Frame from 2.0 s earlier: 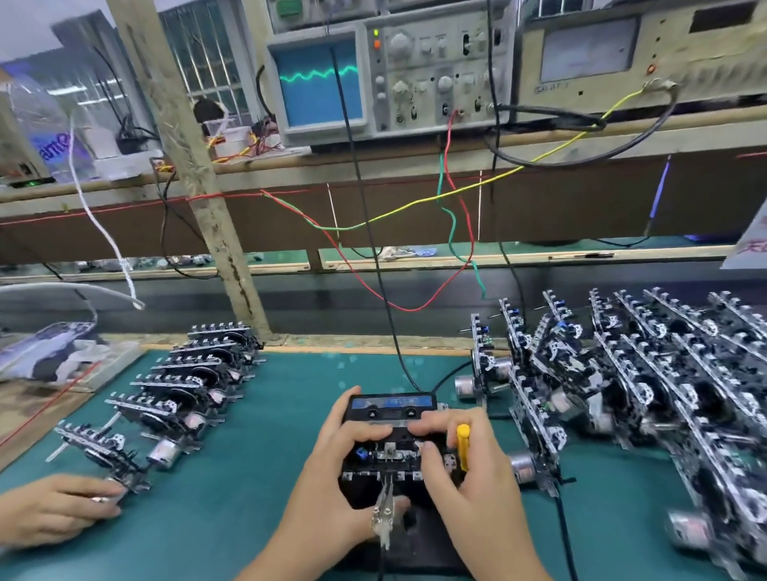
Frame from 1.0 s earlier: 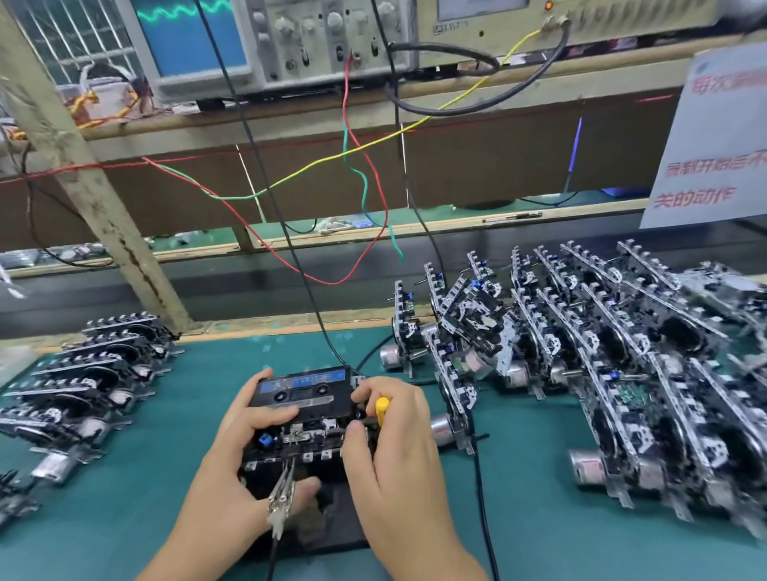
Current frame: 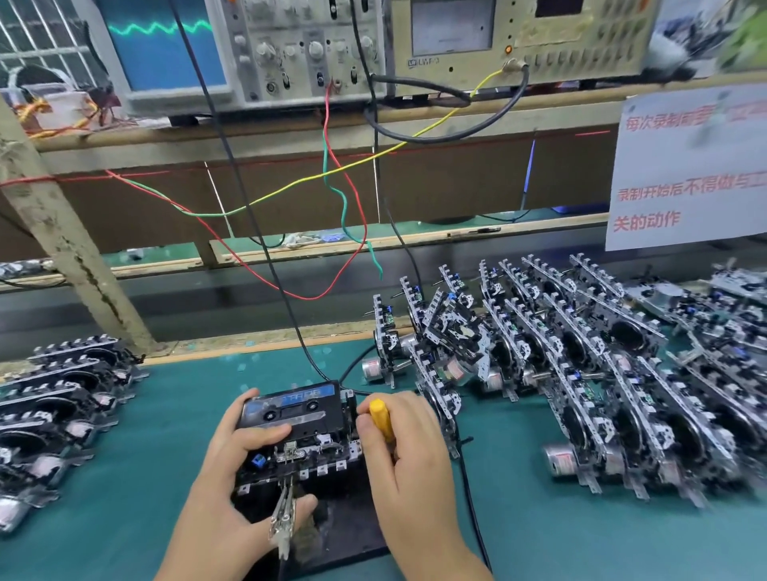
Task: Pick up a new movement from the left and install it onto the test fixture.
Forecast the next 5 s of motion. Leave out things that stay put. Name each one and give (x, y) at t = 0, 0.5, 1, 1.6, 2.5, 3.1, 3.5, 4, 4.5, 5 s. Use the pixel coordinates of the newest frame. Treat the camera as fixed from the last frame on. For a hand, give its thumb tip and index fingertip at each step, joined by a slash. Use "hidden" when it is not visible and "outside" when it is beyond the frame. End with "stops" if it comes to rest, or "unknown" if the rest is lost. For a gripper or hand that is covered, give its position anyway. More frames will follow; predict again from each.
yellow-handled screwdriver: (381, 419) (390, 414) (372, 424) (418, 433) (305, 356) (288, 370) (294, 363) (271, 360) (243, 384) (257, 384)
black test cassette with blue label: (294, 413) (295, 414) (276, 412) (287, 415) (285, 414) (272, 418) (278, 420) (275, 412) (259, 414) (270, 412)
cassette deck movement: (300, 459) (305, 461) (282, 463) (297, 463) (299, 463) (290, 466) (293, 465) (295, 458) (278, 465) (289, 463)
metal test probe with black cable: (283, 519) (302, 490) (289, 498) (292, 511) (301, 512) (300, 508) (305, 508) (308, 501) (296, 514) (305, 515)
left hand: (316, 512)/(291, 427) (297, 437)/(276, 385) (266, 443)/(258, 389) (311, 510)/(297, 436) (306, 503)/(289, 439) (302, 507)/(285, 442) (306, 504)/(286, 440) (306, 499)/(288, 435) (311, 500)/(287, 437) (309, 500)/(292, 432)
right hand: (362, 409)/(356, 412) (362, 393)/(357, 376) (324, 433)/(335, 405) (326, 426)/(338, 426) (280, 371)/(279, 363) (269, 383)/(279, 368) (276, 375)/(283, 363) (246, 380)/(252, 337) (236, 397)/(193, 348) (247, 398)/(217, 355)

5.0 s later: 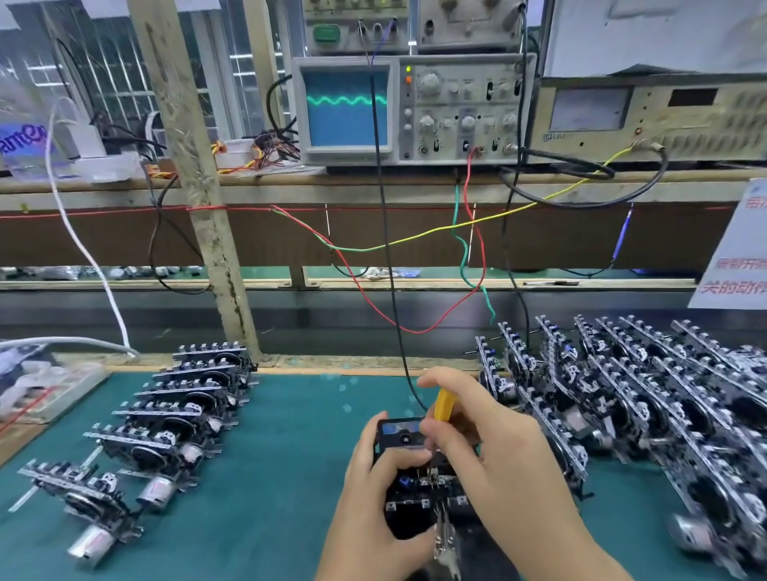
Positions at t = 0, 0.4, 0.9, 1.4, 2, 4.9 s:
metal test probe with black cable: (445, 541) (446, 545) (447, 543) (443, 519) hidden hidden
left hand: (443, 528)/(431, 458) (441, 532)/(433, 459) (439, 534)/(437, 460) (446, 506)/(420, 431) (423, 460)/(394, 404) unknown
right hand: (422, 420)/(417, 379) (419, 424)/(418, 381) (425, 419)/(428, 383) stops

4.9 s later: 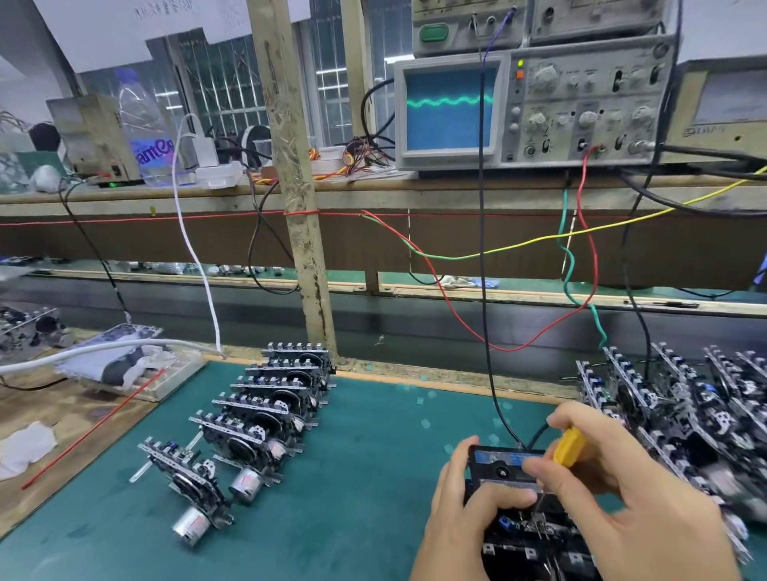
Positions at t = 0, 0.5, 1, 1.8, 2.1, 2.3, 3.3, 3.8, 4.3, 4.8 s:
yellow-handled screwdriver: hidden (574, 431) (562, 433) (561, 432) (632, 433) (607, 495) (626, 525) (623, 525) (628, 528) (626, 538)
black test cassette with blue label: hidden (510, 471) (503, 470) (505, 471) (513, 473) (511, 471) (509, 466) (509, 467) (508, 469) (514, 431)
cassette deck movement: hidden (537, 535) (536, 535) (540, 538) (542, 538) (540, 537) (548, 540) (546, 539) (547, 547) (556, 540)
metal test probe with black cable: hidden (554, 571) outside outside outside outside outside outside outside outside

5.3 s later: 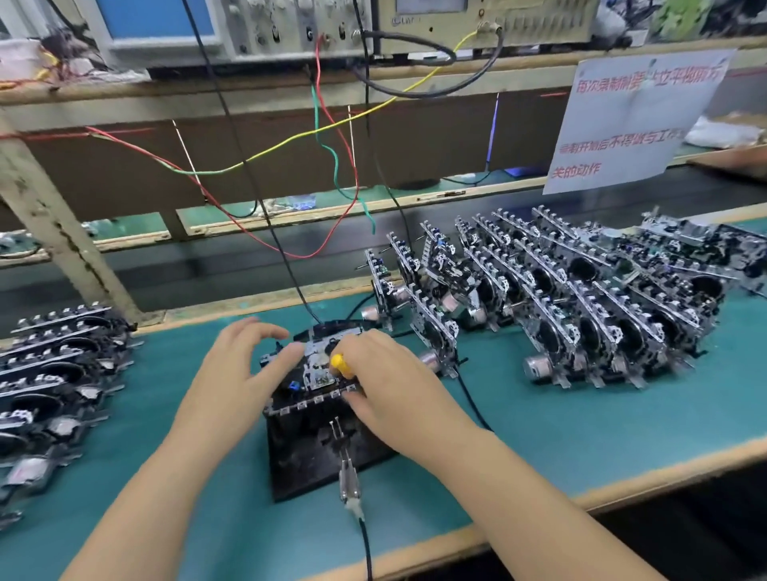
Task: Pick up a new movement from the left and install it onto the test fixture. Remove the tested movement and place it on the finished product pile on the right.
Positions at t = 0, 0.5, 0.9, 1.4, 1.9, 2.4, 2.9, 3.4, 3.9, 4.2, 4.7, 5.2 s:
yellow-handled screwdriver: (342, 365) (446, 273) (594, 315) (556, 319) (566, 326) (414, 359) (329, 385) (97, 459) (291, 294) (321, 329) (358, 312) (360, 317)
cassette deck movement: (312, 377) (378, 324) (532, 338) (507, 331) (509, 337) (469, 353) (404, 379) stops
cassette deck movement: outside outside outside outside outside outside outside outside (256, 323) (306, 376) (322, 372) (322, 372)
left hand: (300, 345)/(293, 340) (291, 317)/(307, 288) (531, 364)/(512, 336) (552, 349)/(516, 328) (553, 367)/(535, 361) (158, 378)/(142, 342) (16, 449)/outside outside (217, 428)/(126, 317) (279, 424)/(253, 316) (280, 419)/(267, 336) (252, 360)/(266, 328)
right hand: (349, 386)/(340, 364) (383, 321)/(433, 300) (533, 337)/(567, 336) (521, 349)/(543, 340) (524, 352)/(543, 344) (355, 366)/(388, 365) (289, 417)/(293, 411) outside/(87, 482) (239, 394)/(291, 308) (323, 415)/(324, 348) (374, 395)/(355, 332) (371, 400)/(361, 338)

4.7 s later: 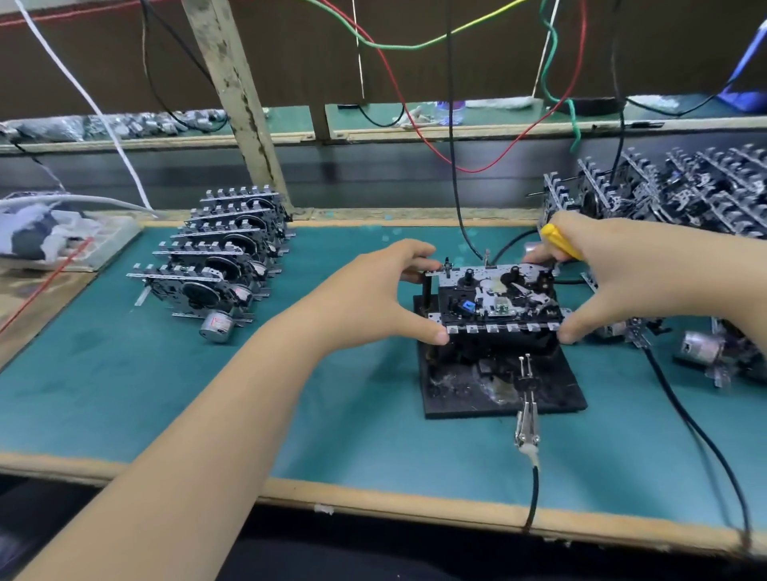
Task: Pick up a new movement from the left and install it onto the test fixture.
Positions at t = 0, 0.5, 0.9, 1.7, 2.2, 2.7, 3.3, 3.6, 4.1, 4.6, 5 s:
yellow-handled screwdriver: (562, 242) (560, 249) (561, 253) (567, 251) (600, 251) (602, 276) (599, 312) (600, 307) (596, 313) (603, 299) (573, 256)
black test cassette with blue label: hidden hidden hidden (495, 249) (507, 272) (506, 272) (492, 271) stops
cassette deck movement: (495, 302) (492, 302) (493, 300) (499, 309) (505, 314) (507, 312) (507, 314) (506, 314) (499, 314) (495, 311) (493, 311)
left hand: (447, 340)/(434, 249) (415, 272)/(435, 241) (457, 280)/(473, 268) (486, 279)/(478, 250) (483, 280)/(484, 268) (480, 324)/(488, 275) (534, 411)/(506, 294) (520, 400)/(502, 291) (495, 401)/(491, 291) (461, 366)/(471, 262) (449, 344)/(437, 230)
right hand: (555, 342)/(552, 265) (550, 347)/(556, 273) (550, 347)/(554, 276) (544, 345)/(570, 274) (550, 256)/(583, 275) (557, 262)/(584, 292) (563, 350)/(583, 320) (567, 337)/(588, 316) (564, 340)/(588, 325) (566, 327)/(590, 306) (541, 337)/(567, 275)

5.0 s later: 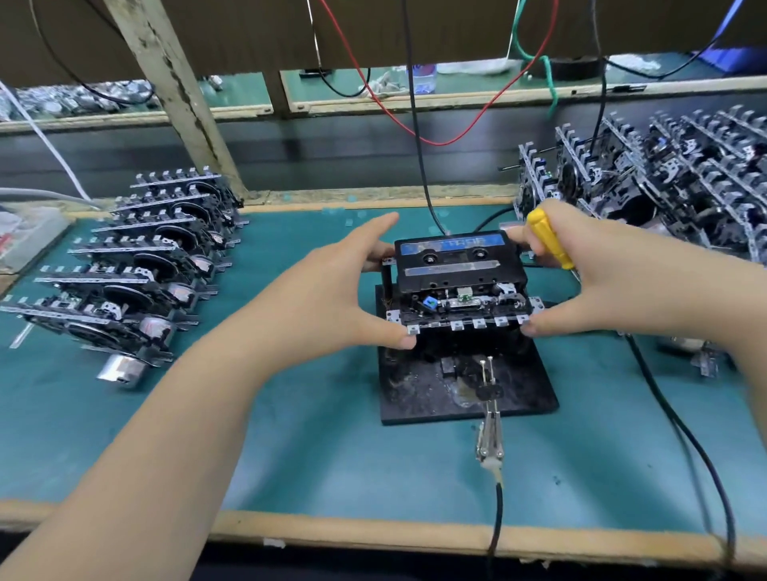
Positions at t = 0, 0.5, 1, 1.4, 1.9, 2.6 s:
yellow-handled screwdriver: (551, 241) (550, 242) (565, 237) (599, 289) (598, 289) (583, 289)
metal test probe with black cable: (489, 436) (489, 436) (489, 436) (490, 413) (482, 362) (467, 360)
left hand: (413, 346)/(398, 214) (414, 347)/(399, 222) (475, 415)/(460, 278) (494, 383)/(459, 283) (468, 358)/(458, 288) (475, 350)/(454, 278)
right hand: (516, 334)/(545, 262) (522, 343)/(551, 267) (522, 333)/(546, 255) (549, 327)/(571, 304) (542, 312)/(569, 296) (526, 316)/(544, 298)

